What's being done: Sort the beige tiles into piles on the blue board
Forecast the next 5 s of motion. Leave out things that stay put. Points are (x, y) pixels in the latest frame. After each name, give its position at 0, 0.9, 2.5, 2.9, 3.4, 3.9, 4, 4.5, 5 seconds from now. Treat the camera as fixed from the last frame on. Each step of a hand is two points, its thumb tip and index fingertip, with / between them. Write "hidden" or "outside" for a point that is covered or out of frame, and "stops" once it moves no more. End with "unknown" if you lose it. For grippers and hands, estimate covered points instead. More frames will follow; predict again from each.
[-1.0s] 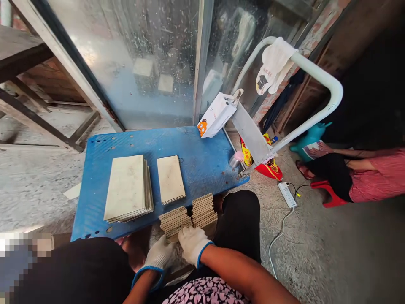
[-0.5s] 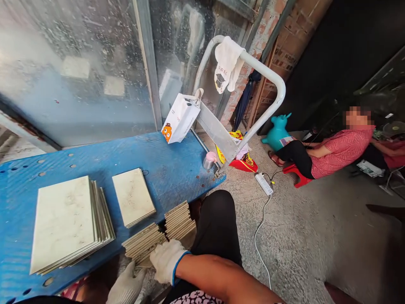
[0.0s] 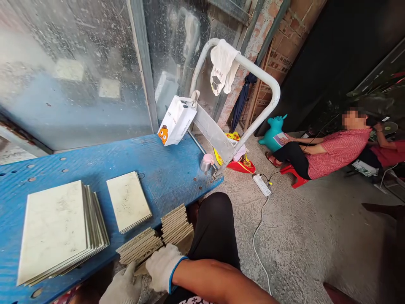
narrow beige tile: hidden hidden (143, 264) (127, 279) (121, 260) (123, 263) (130, 245) (140, 205) (125, 201)
metal scraper: hidden hidden (153, 272) outside outside outside (85, 292) hidden hidden
left hand: (135, 273)/(134, 265) (138, 275)/(142, 267) (141, 293)/(146, 294) (113, 293)/outside (112, 269)/(97, 284) (112, 259)/(106, 277) (100, 252)/(109, 268) (139, 277)/(141, 268) (142, 259)/(151, 251)
right hand: (146, 290)/(150, 270) (147, 293)/(150, 274) (159, 249)/(158, 246) (156, 239)/(161, 227) outside/(144, 234) (126, 295)/(145, 235) (135, 275)/(155, 223) (122, 215)/(151, 188) (107, 211)/(139, 186)

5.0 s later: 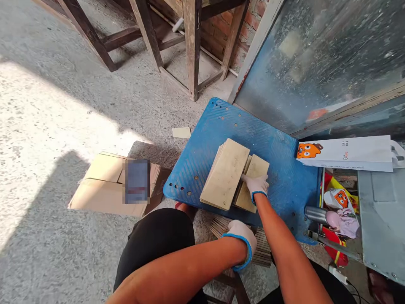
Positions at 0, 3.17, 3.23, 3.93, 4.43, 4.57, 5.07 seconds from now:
narrow beige tile: (253, 182) (259, 190) stops
narrow beige tile: hidden hidden hidden (262, 236) (264, 223) (265, 209) (257, 182)
left hand: (249, 254)/(250, 250) (240, 242)/(243, 238) (238, 243)/(241, 240) (266, 228)/(255, 234) (263, 205)/(257, 215) (264, 203)/(254, 207) (240, 250)/(243, 245)
right hand: (242, 177)/(265, 177) (239, 260)/(235, 260) (242, 259)/(237, 258) (284, 236)/(302, 218) (249, 223)/(278, 206) (253, 208)/(277, 194) (245, 179)/(272, 174)

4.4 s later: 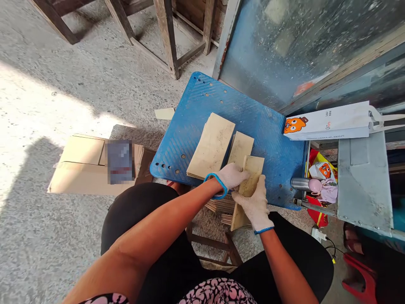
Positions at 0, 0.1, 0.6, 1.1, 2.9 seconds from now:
narrow beige tile: (248, 191) (250, 179) (243, 158) stops
left hand: (247, 175)/(242, 184) (247, 173)/(239, 178) (226, 215)/(230, 213) (228, 218)/(231, 217) (228, 205)/(231, 204)
right hand: (235, 192)/(263, 176) (238, 180)/(262, 167) (231, 155)/(258, 150) (229, 155)/(255, 150) (238, 169)/(254, 163)

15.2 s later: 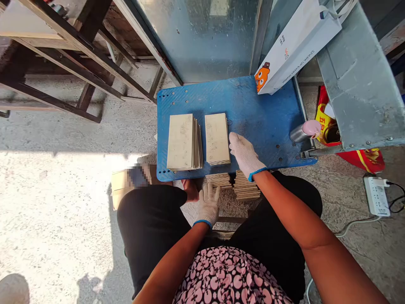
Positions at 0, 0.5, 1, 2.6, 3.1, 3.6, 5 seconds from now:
narrow beige tile: hidden hidden hidden (196, 156) (225, 151) (216, 135) (215, 136)
metal scraper: (225, 205) (224, 204) (224, 200) hidden hidden hidden (250, 207)
left hand: (216, 207)/(217, 189) (213, 206)/(210, 191) (215, 207)/(217, 204) (190, 154)/(191, 156) (213, 167)/(212, 167) (214, 190)/(219, 185) unknown

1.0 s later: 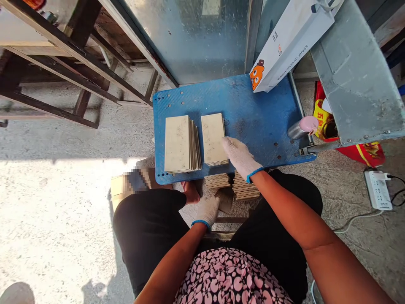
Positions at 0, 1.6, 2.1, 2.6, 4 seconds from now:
narrow beige tile: hidden (192, 158) (222, 152) (213, 135) (212, 136)
metal scraper: (224, 200) hidden hidden hidden (250, 207)
left hand: (215, 208)/(217, 205) (186, 156)/(187, 157) (210, 168)/(209, 168) (212, 191)/(217, 186) unknown

